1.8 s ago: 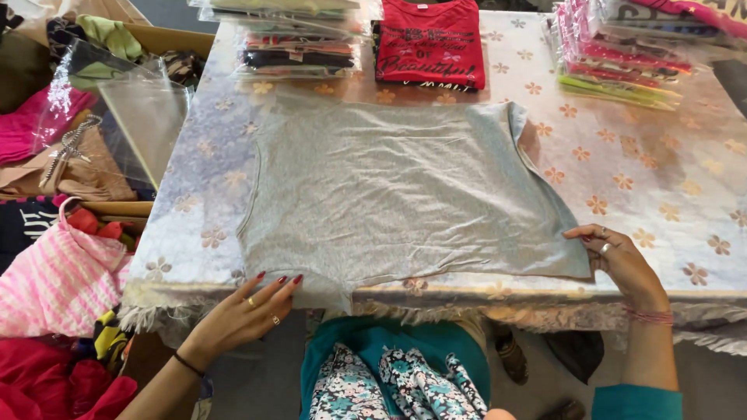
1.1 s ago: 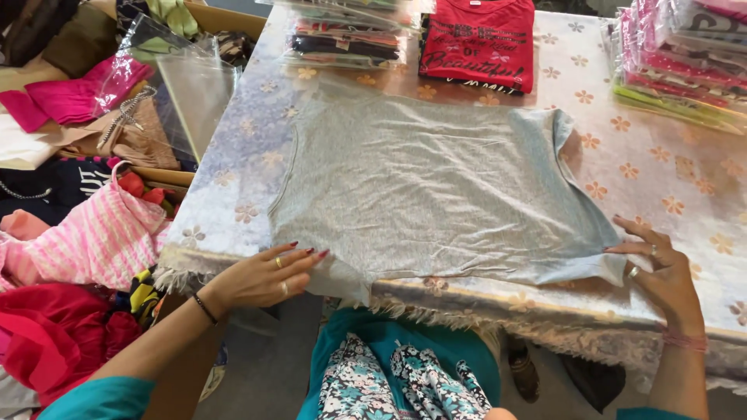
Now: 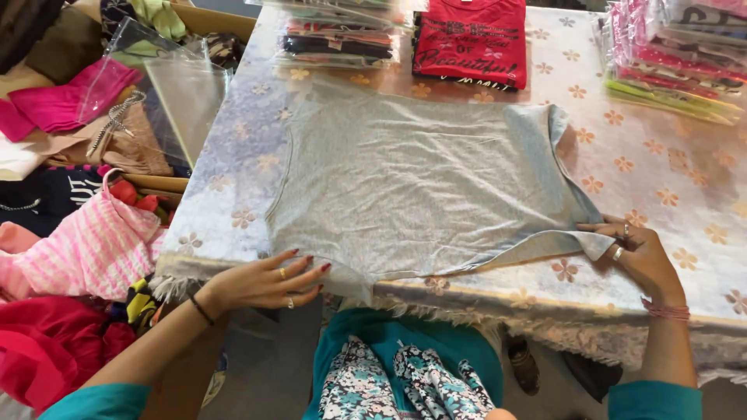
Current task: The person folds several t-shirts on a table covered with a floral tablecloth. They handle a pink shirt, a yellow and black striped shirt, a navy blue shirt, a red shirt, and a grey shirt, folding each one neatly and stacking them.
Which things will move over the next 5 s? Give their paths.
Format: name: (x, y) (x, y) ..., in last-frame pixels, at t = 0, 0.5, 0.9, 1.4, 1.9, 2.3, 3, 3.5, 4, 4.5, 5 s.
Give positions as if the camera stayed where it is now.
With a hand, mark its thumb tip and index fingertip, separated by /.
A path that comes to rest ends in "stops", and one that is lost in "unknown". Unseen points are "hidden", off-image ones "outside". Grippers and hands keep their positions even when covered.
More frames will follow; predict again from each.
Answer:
grey t-shirt with SELFIE print: (423, 184) (425, 171) (419, 181) (417, 174) (415, 182) (420, 176) (408, 178) (405, 173) stops
left hand: (293, 286)/(315, 281) (293, 197)/(294, 187) (281, 221)/(274, 191) (345, 188)/(331, 162) (335, 111)/(322, 87) (314, 93)/(304, 87) (311, 105)/(306, 106) (293, 80)/(287, 68) (292, 74)/(281, 67) (294, 76)/(286, 66) (292, 67)/(283, 62)
right hand: (605, 246)/(589, 234) (594, 222)/(581, 221) (581, 219)/(583, 229) (567, 185)/(581, 169) (550, 105)/(548, 104) (564, 85)/(567, 86) (532, 110)/(532, 108) (535, 96)/(529, 94) (530, 89)/(529, 84) (531, 95)/(534, 75) (528, 98)/(524, 92)

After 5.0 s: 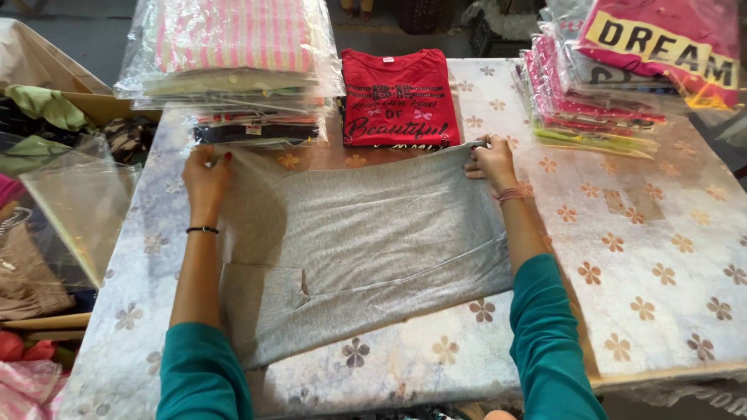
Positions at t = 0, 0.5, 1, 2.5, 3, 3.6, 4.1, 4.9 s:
grey t-shirt with SELFIE print: (364, 245) (356, 249) (371, 241) (360, 236) (363, 231) (362, 220) (365, 216) (372, 217)
left hand: (227, 156)/(217, 152) (206, 195)/(205, 184) (237, 243)/(243, 236) (210, 190)/(205, 187) (226, 200)/(218, 197) (337, 197)/(317, 167) (344, 213)/(319, 182) (504, 236)/(507, 233)
right hand: (479, 151)/(474, 144) (508, 166)/(502, 159) (504, 183)/(504, 180) (462, 161)/(469, 159) (467, 158)/(475, 156) (395, 190)/(402, 155) (509, 148)/(509, 152) (517, 149)/(515, 141)

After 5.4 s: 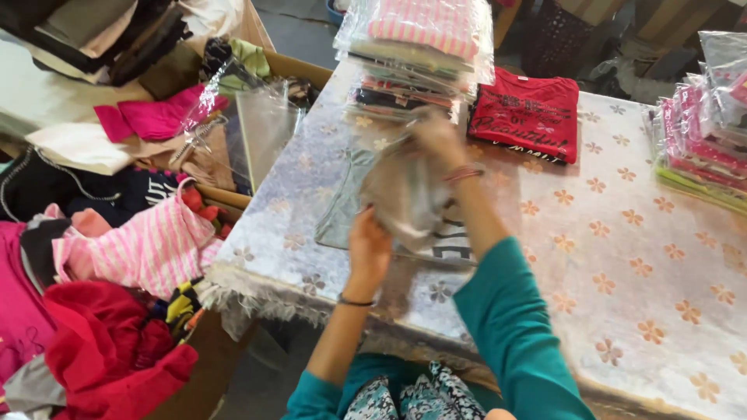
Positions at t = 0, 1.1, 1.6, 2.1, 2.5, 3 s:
grey t-shirt with SELFIE print: (403, 201) (408, 212) (412, 215) (422, 226) (421, 233) (427, 229)
left hand: (369, 211)/(379, 198) (405, 181)/(397, 157) (451, 180)/(444, 159) (489, 181)/(483, 162) (414, 178)/(403, 162) (383, 179)/(367, 171)
right hand: (414, 126)/(416, 115) (467, 171)/(472, 172) (485, 229)/(499, 248) (497, 268)/(507, 265) (494, 278)/(505, 268) (401, 274)/(390, 248)

